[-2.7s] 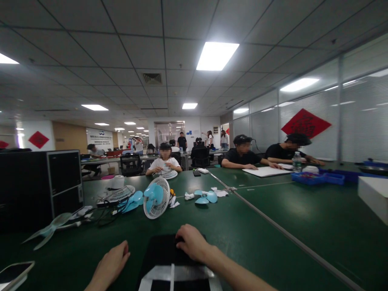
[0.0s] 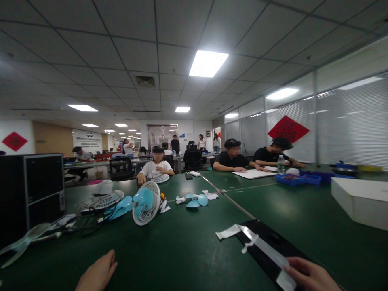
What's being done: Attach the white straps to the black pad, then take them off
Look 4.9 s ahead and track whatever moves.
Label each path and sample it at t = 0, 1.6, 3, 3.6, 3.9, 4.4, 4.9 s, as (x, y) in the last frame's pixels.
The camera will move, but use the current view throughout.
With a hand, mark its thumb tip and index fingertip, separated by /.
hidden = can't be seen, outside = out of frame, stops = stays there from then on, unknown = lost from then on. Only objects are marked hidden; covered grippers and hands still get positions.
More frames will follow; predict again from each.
black pad: (274, 249) (274, 249) (224, 242) (168, 266) (166, 266) (171, 263) (170, 260)
left hand: (113, 263)/(113, 266) (113, 263)/(113, 266) (114, 263)/(114, 267) (133, 255)/(133, 250) (146, 263)/(143, 240) (154, 268)/(152, 243) (154, 261)/(151, 241)

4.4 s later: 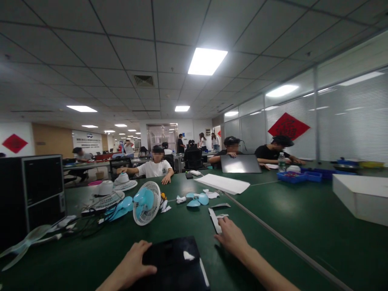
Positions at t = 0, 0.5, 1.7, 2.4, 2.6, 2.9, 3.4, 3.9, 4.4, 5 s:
black pad: (172, 264) (171, 261) (171, 261) (170, 262) (167, 271) stops
white joined straps: (216, 223) (216, 223) (218, 220) (222, 218) (221, 195) (197, 205) (175, 240) (167, 265) (167, 270) (167, 271)
left hand: (155, 269)/(152, 243) (155, 262)/(151, 241) (155, 263)/(151, 242) (154, 266)/(151, 244) (155, 262)/(151, 241) (136, 226)/(138, 218) (154, 239)/(152, 254) (146, 266)/(141, 274) (146, 279)/(140, 283) (144, 279)/(140, 284)
right hand: (217, 235)/(218, 225) (220, 233)/(220, 232) (228, 230)/(224, 231) (234, 220)/(231, 223) (234, 208)/(231, 207) (213, 217)/(212, 220) (202, 243)/(200, 243) (196, 261)/(192, 258) stops

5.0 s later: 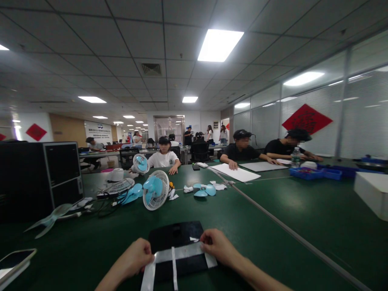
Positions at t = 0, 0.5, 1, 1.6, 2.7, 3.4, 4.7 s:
left hand: (156, 257)/(152, 261) (157, 257)/(170, 251) (157, 261)/(178, 252) (160, 259)/(178, 257) (169, 256)/(176, 262) (168, 257)/(176, 261) (158, 258)/(164, 260)
right hand: (203, 246)/(200, 244) (203, 248)/(200, 244) outside/(179, 279) (175, 285)/(180, 285) outside/(175, 289) (172, 290)/(171, 271) (207, 249)/(201, 251)

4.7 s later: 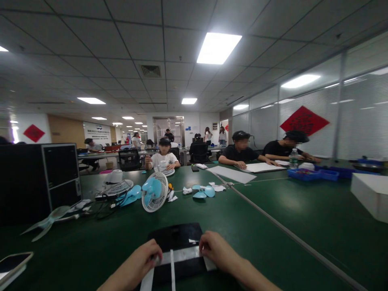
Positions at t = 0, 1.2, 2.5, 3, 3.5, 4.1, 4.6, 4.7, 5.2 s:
black pad: (176, 256) (173, 252) (262, 230) (274, 237) (281, 240) stops
white joined straps: (176, 255) (175, 255) (254, 220) (263, 229) (265, 230) (266, 230) (242, 208) (238, 201) (227, 215)
left hand: (156, 261)/(162, 263) (137, 236)/(135, 245) (120, 242)/(119, 248) stops
right hand: (206, 251)/(199, 253) (190, 242)/(184, 235) (269, 214)/(267, 216) (280, 223)/(282, 226) (290, 246)/(295, 250) (284, 244)/(281, 248) (262, 223)/(259, 227) (257, 217)/(253, 218) (237, 220)/(231, 221)

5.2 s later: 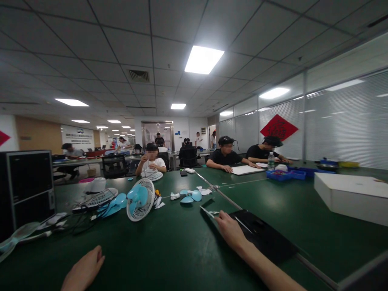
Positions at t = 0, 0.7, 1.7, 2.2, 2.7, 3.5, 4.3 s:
black pad: (258, 236) (255, 235) (247, 223) (185, 244) (157, 268) (163, 266) (163, 264)
left hand: (102, 256)/(100, 263) (103, 255)/(101, 263) (103, 257)/(102, 262) (103, 256)/(101, 262) (120, 250)/(120, 251) (139, 267)/(138, 247) (140, 268)/(139, 245)
right hand: (221, 221)/(215, 223) (255, 216)/(258, 214) (257, 209)/(256, 209) (187, 224)/(185, 224) (162, 248)/(160, 246) (210, 228)/(210, 222) (220, 231)/(220, 231)

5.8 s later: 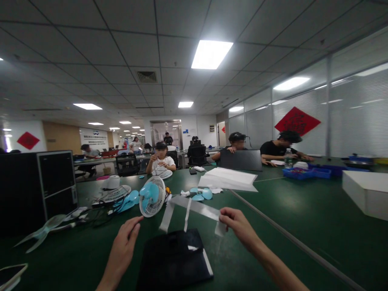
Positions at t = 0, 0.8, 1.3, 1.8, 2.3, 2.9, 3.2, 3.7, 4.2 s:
white joined straps: (193, 205) (172, 250) (173, 264) stops
left hand: (140, 224)/(143, 217) (153, 253)/(149, 261) (153, 271)/(147, 274) (151, 273)/(146, 277) (150, 275)/(153, 269) (159, 269)/(170, 275) (160, 269)/(170, 276) (170, 271)/(170, 277) (170, 268)/(171, 269)
right hand: (218, 216)/(218, 220) (201, 248)/(200, 249) (203, 257)/(200, 256) (203, 256)/(199, 256) (203, 259)/(200, 254) (188, 282)/(181, 272) outside outside outside

